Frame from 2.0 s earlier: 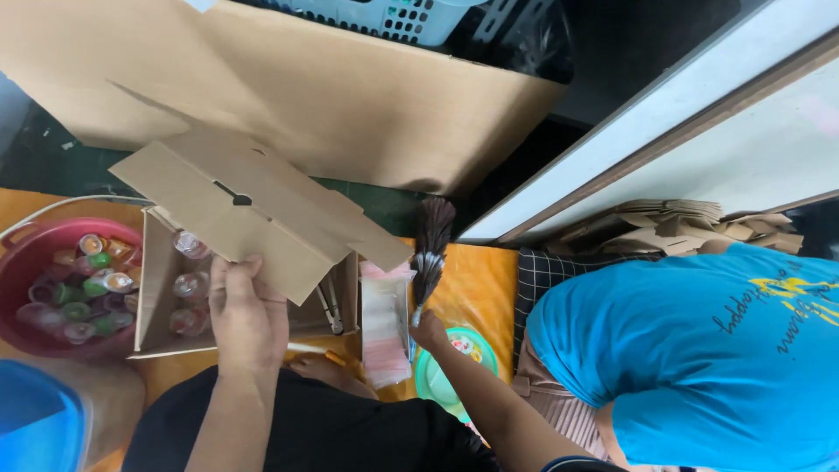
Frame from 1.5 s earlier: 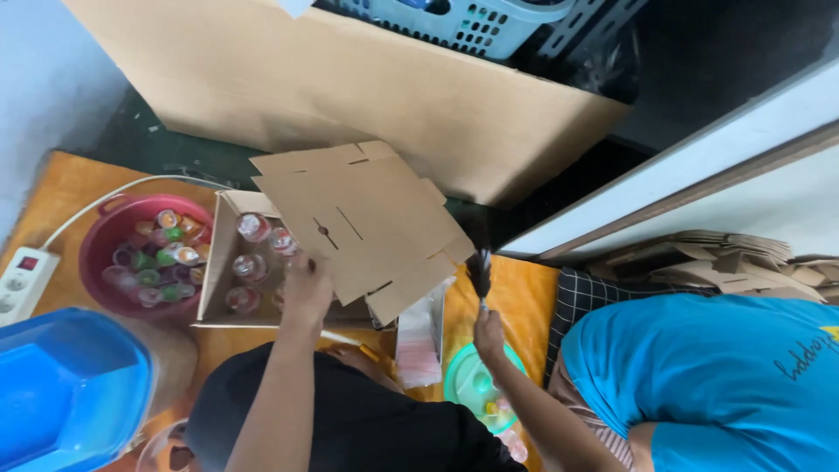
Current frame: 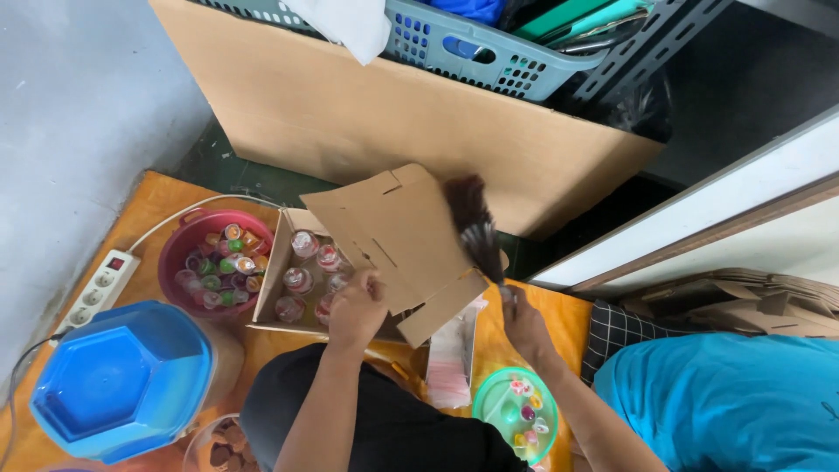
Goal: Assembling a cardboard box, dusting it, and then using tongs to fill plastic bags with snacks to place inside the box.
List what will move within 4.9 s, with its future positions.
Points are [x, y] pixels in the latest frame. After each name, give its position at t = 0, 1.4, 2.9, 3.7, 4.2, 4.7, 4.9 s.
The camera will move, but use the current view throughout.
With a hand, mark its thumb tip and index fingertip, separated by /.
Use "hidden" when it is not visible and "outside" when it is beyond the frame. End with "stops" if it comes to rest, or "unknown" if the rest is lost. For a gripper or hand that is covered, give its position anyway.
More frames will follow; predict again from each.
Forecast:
folding brown cardboard box: [400, 249] [409, 273] [330, 287] outside outside outside outside
dark feather duster: [477, 236] [378, 284] [474, 359] hidden hidden hidden hidden
left hand: [377, 283]/[375, 273] [340, 275]/[349, 280] [230, 273]/[237, 255] outside outside outside outside
right hand: [501, 302]/[502, 292] [461, 332]/[457, 310] [448, 300]/[491, 236] [223, 384]/[223, 358] [233, 353]/[212, 348] [115, 385]/[90, 371] [123, 395]/[112, 379]

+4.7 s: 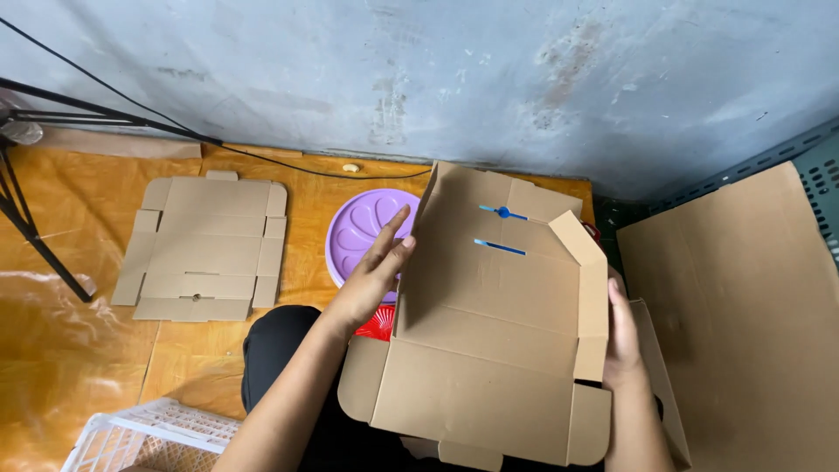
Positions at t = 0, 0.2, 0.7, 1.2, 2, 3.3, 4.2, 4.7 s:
folding brown cardboard box: [488, 321] [476, 337] [475, 338] [472, 337] [471, 338] [471, 354] [460, 367] [456, 367]
left hand: [400, 243]/[406, 221] [398, 257]/[402, 236] [400, 258]/[408, 249] [409, 255]/[427, 242] [396, 258]/[395, 229] [414, 261]/[419, 250] [431, 289]/[424, 270] [453, 281]/[456, 277]
right hand: [606, 284]/[591, 259] [585, 285]/[574, 267] [584, 292]/[566, 272] [576, 295]/[562, 276] [579, 290]/[572, 264] [597, 284]/[561, 275] [535, 304]/[536, 293] [533, 296]/[532, 276]

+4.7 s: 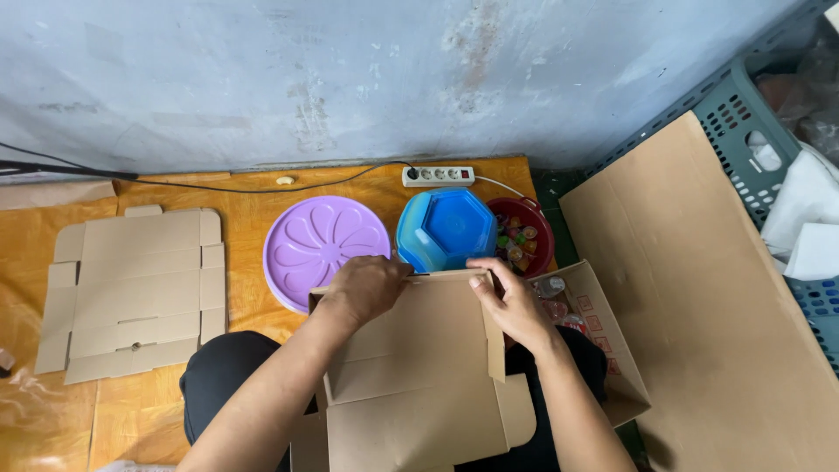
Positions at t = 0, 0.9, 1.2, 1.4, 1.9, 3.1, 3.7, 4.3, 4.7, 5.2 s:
folding brown cardboard box: [413, 364] [426, 257] [429, 246] [419, 261] [421, 257] [418, 261] [418, 262] [422, 263] [426, 270] [423, 284]
left hand: [399, 279]/[402, 275] [352, 309]/[350, 287] [296, 228]/[313, 203] [338, 236]/[352, 233] [346, 233]/[359, 245] [339, 230]/[345, 246] [333, 228]/[345, 246] [335, 243]/[353, 240] [341, 254]/[353, 232] [343, 242]/[362, 242]
right hand: [473, 281]/[470, 261] [496, 307]/[516, 271] [521, 271]/[525, 242] [500, 269]/[497, 252] [503, 251]/[496, 249] [510, 259]/[518, 250] [510, 255]/[506, 246] [510, 259]/[507, 244] [508, 271]/[512, 248] [514, 259]/[506, 250]

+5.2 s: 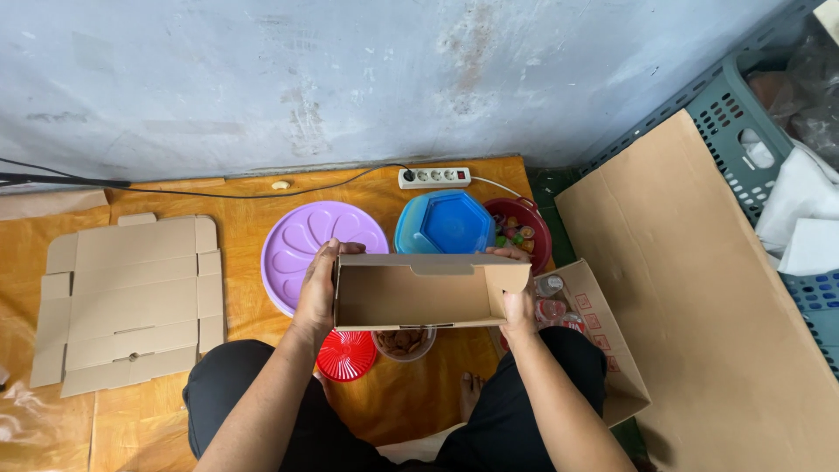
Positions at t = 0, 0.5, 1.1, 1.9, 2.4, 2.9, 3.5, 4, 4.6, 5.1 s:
folding brown cardboard box: [422, 288] [423, 291] [420, 292] [415, 278] [429, 270] [459, 239] [459, 226] stops
left hand: [341, 250]/[360, 248] [343, 256]/[355, 254] [344, 254]/[353, 250] [330, 246]/[350, 243] [342, 247]/[353, 225] [377, 211]/[380, 194] [386, 193]/[389, 189] [350, 197]/[346, 203] [220, 338]/[265, 343] [232, 399]/[262, 398]
right hand: [512, 260]/[504, 252] [503, 258]/[499, 258] [494, 263]/[492, 253] [514, 248]/[486, 233] [528, 245]/[500, 232] [550, 210]/[543, 209] [549, 204]/[537, 215] [582, 225]/[561, 222] [550, 423]/[531, 410] [566, 410]/[542, 394]

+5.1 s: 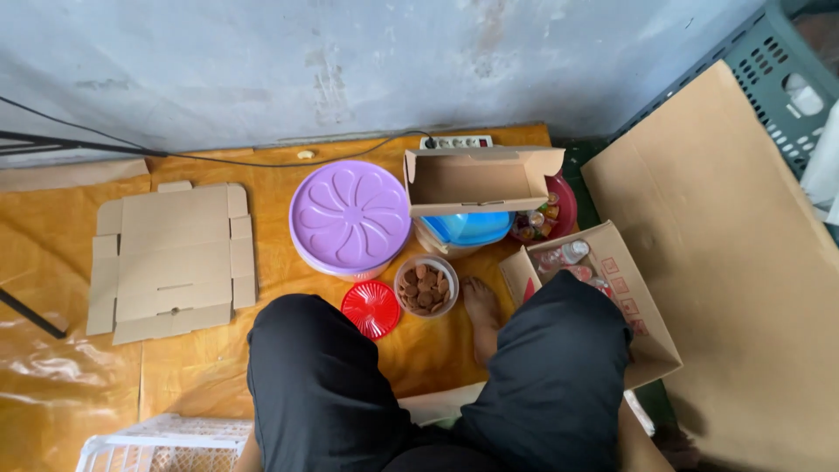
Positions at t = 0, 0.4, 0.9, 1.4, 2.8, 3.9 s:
round red ribbed lid: [371, 309] [371, 309] [371, 309] [367, 302] [421, 282] [422, 279]
left hand: [263, 344]/[290, 347] [279, 318]/[301, 328] [321, 285]/[322, 295] [363, 305]/[332, 291] [420, 324]/[431, 311] [370, 337]/[363, 337]
right hand: [587, 347]/[562, 336] [632, 328]/[602, 317] [658, 321]/[652, 297] [652, 306]/[625, 298] [640, 303]/[613, 303] [594, 247]/[581, 248]

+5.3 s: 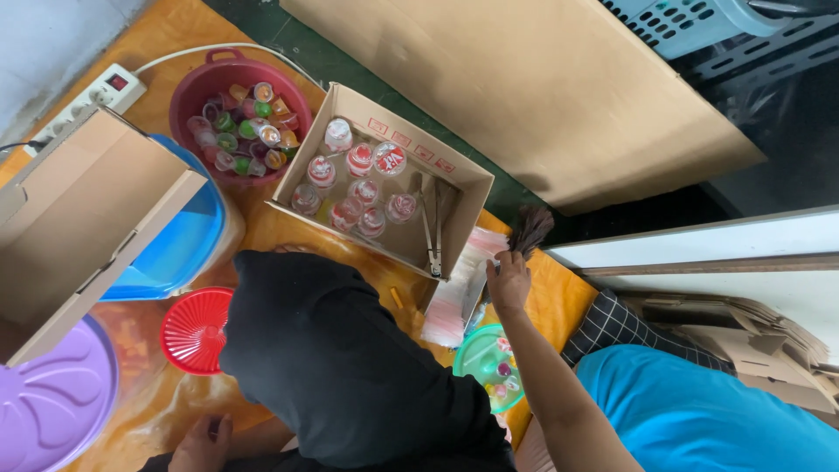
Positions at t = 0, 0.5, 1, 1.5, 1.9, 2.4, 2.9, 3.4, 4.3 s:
small clear plastic bag: hidden hidden hidden hidden hidden hidden [468, 277] [468, 279] outside
left hand: [230, 417]/[223, 423] [231, 415]/[223, 421] [230, 414]/[224, 424] [229, 415]/[224, 423] [228, 416]/[222, 424] [227, 418]/[220, 429] [227, 417]/[221, 426] [231, 413]/[226, 417] outside
right hand: [490, 261]/[497, 257] [490, 256]/[493, 257] [488, 262]/[487, 264] [481, 264]/[484, 268] [482, 267]/[476, 254] [478, 266]/[473, 252] [468, 258]/[476, 253] [497, 252]/[500, 252] outside

